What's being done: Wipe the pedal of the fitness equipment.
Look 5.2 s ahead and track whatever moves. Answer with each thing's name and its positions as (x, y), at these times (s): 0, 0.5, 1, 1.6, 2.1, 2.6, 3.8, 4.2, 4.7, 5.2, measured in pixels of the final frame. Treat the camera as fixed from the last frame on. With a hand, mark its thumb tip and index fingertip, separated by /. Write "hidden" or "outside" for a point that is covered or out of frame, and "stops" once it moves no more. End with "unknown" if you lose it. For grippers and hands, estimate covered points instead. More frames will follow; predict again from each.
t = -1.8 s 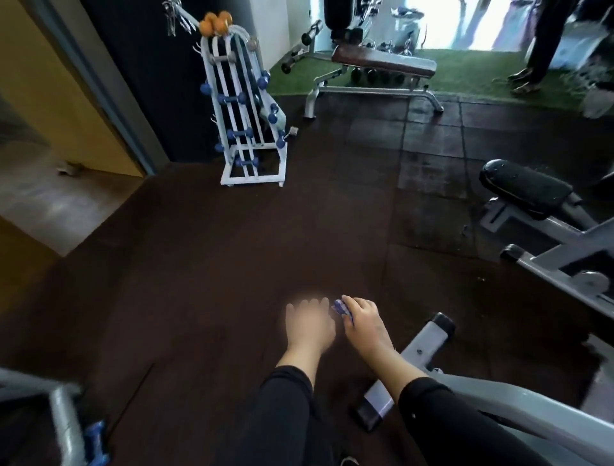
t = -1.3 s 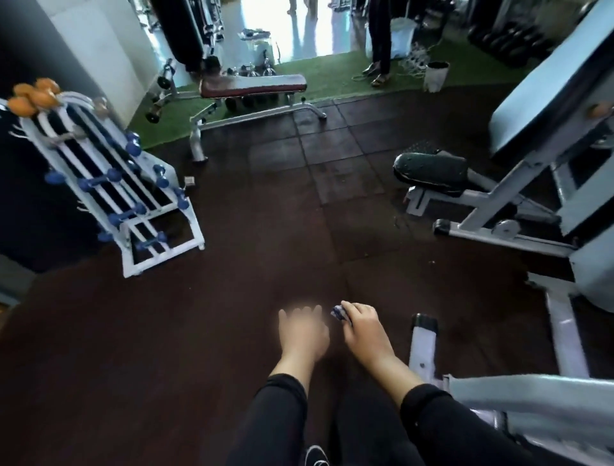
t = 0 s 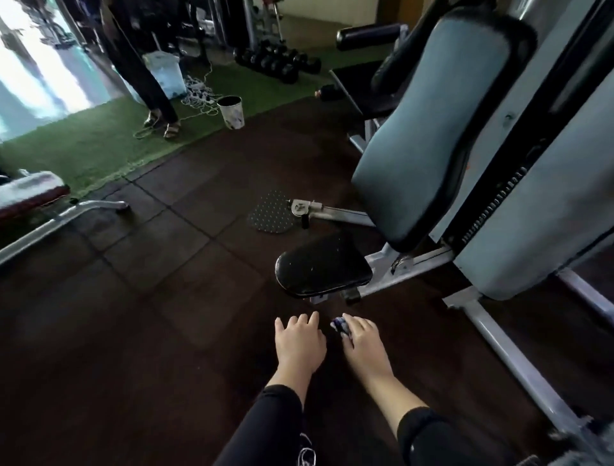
blue and white checkered cloth: (342, 327) (344, 277) (347, 271) (345, 263) (343, 260) (350, 270) (360, 263) (333, 250) (327, 243) (351, 244)
left hand: (320, 327)/(315, 307) (328, 267)/(327, 255) (325, 271)/(324, 257) (329, 273)/(331, 263) (329, 274)/(331, 262) (329, 275)/(330, 262) (329, 273)/(330, 262) (314, 259)/(312, 249) (302, 255)/(297, 246) (303, 255)/(297, 247)
right hand: (346, 333)/(344, 312) (345, 278)/(348, 268) (347, 277)/(349, 265) (341, 269)/(341, 258) (339, 263)/(342, 252) (346, 272)/(351, 265) (357, 265)/(362, 258) (330, 256)/(329, 247) (325, 249)/(324, 241) (349, 244)/(352, 239)

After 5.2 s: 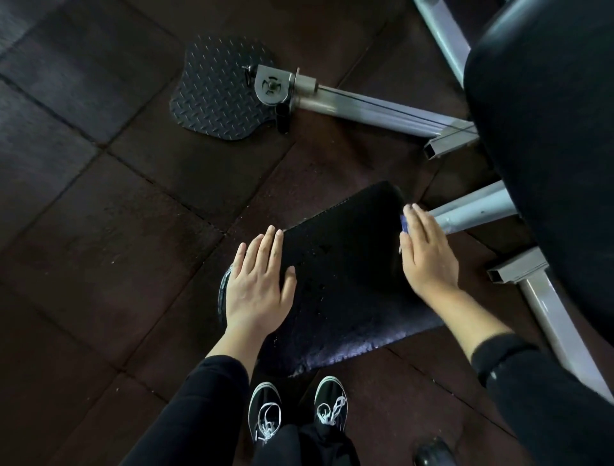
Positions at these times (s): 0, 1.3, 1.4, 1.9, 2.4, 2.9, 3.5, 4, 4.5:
blue and white checkered cloth: (409, 226) (373, 205) (365, 218) (349, 225) (289, 233) (305, 212) (313, 212) (365, 295) (333, 289)
left hand: (289, 266)/(274, 232) (289, 267)/(274, 234) (287, 267)/(272, 235) (258, 291)/(239, 258) (259, 291)/(242, 260) (259, 291)/(242, 260) (258, 290)/(241, 259) (259, 293)/(241, 261) (266, 311)/(257, 275)
right hand: (405, 232)/(409, 209) (367, 215)/(371, 190) (356, 230)/(362, 203) (343, 237)/(348, 204) (282, 253)/(281, 227) (294, 223)/(298, 201) (302, 225)/(305, 201) (360, 312)/(358, 275) (326, 308)/(332, 274)

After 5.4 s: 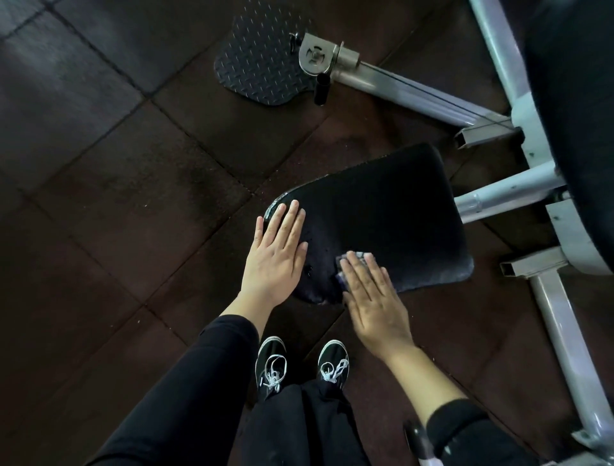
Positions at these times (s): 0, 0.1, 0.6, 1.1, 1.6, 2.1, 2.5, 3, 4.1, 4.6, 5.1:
blue and white checkered cloth: (351, 270) (379, 262) (325, 196) (313, 198) (267, 229) (268, 212) (303, 188) (291, 244) (291, 268) (263, 234) (337, 218)
left hand: (303, 241)/(298, 209) (304, 241)/(298, 209) (304, 241)/(295, 210) (287, 262)/(253, 252) (284, 263)/(255, 250) (285, 263)/(257, 251) (285, 260)/(256, 247) (298, 243)/(259, 230) (338, 286)/(307, 251) (296, 236)/(264, 211) (380, 244)/(355, 212)
right hand: (347, 294)/(347, 259) (375, 286)/(378, 252) (322, 213)/(318, 180) (319, 218)/(301, 189) (280, 247)/(260, 233) (277, 230)/(260, 212) (310, 206)/(295, 185) (313, 218)/(292, 195) (334, 198)/(319, 177) (333, 198)/(316, 178) (361, 190)/(344, 174)

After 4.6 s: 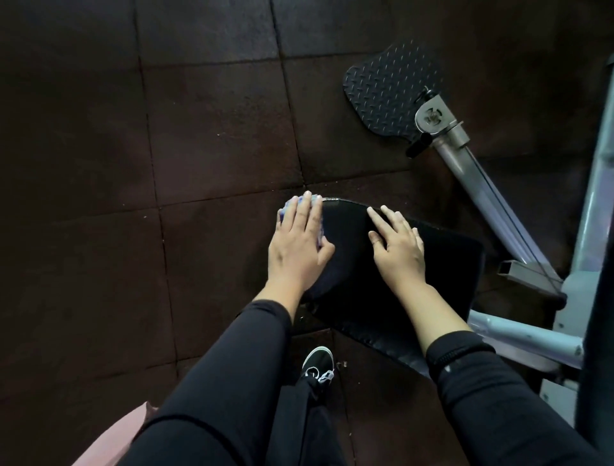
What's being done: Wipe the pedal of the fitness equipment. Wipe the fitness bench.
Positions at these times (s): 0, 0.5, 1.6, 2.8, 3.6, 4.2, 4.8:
blue and white checkered cloth: (298, 217) (365, 249) (373, 245) hidden outside outside outside
left hand: (322, 238)/(312, 201) (384, 296)/(382, 255) (334, 260)/(323, 223) unknown
right hand: (373, 231)/(372, 206) (401, 241)/(396, 218) (378, 283)/(375, 246) unknown

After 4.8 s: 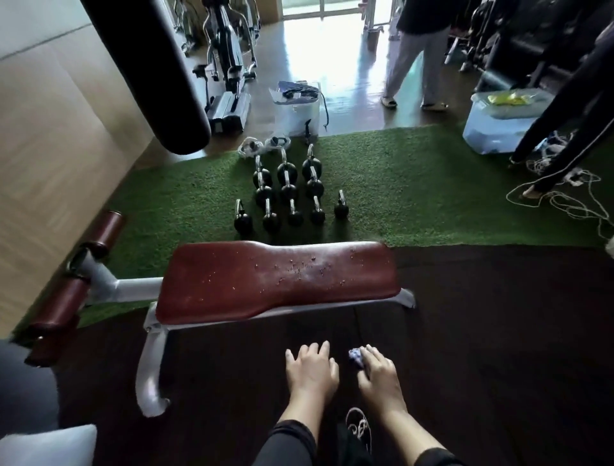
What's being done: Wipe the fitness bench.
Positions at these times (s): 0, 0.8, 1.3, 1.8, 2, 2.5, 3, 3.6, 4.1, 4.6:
blue and white checkered cloth: (358, 357) (354, 283) (353, 273) (359, 277) (349, 287) (355, 282) (361, 282) (385, 277) (371, 274) (363, 278)
left hand: (333, 356)/(326, 336) (338, 279)/(337, 267) (339, 275)/(337, 262) (339, 276)/(337, 263) (339, 276)/(337, 263) (339, 275)/(337, 263) (345, 273)/(340, 260) (348, 272)/(346, 259) stops
right hand: (367, 382)/(360, 357) (354, 296)/(355, 281) (350, 277)/(353, 268) (354, 277)/(356, 270) (347, 282)/(350, 271) (350, 285)/(358, 268) (356, 282)/(359, 272) (382, 273)/(384, 264) (368, 270)/(370, 260) (358, 274)/(360, 263)

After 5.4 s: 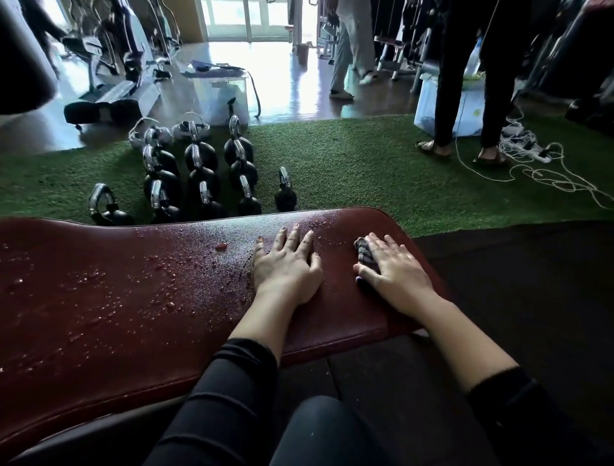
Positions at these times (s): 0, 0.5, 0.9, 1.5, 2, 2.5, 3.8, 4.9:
blue and white checkered cloth: (367, 257) (353, 222) (377, 242) (379, 234) (361, 214) (337, 246) (305, 246) (302, 221)
left hand: (317, 250)/(311, 224) (317, 247)/(309, 220) (318, 247)/(310, 220) (317, 246)/(310, 219) (316, 247)/(307, 220) (296, 246)/(290, 218) (248, 248)/(237, 222) (249, 248)/(238, 224)
right hand: (356, 265)/(368, 232) (348, 221)/(347, 200) (370, 241)/(368, 218) (372, 234)/(369, 212) (356, 211)/(357, 197) (332, 248)/(333, 223) (294, 244)/(288, 222) (294, 216)/(293, 202)

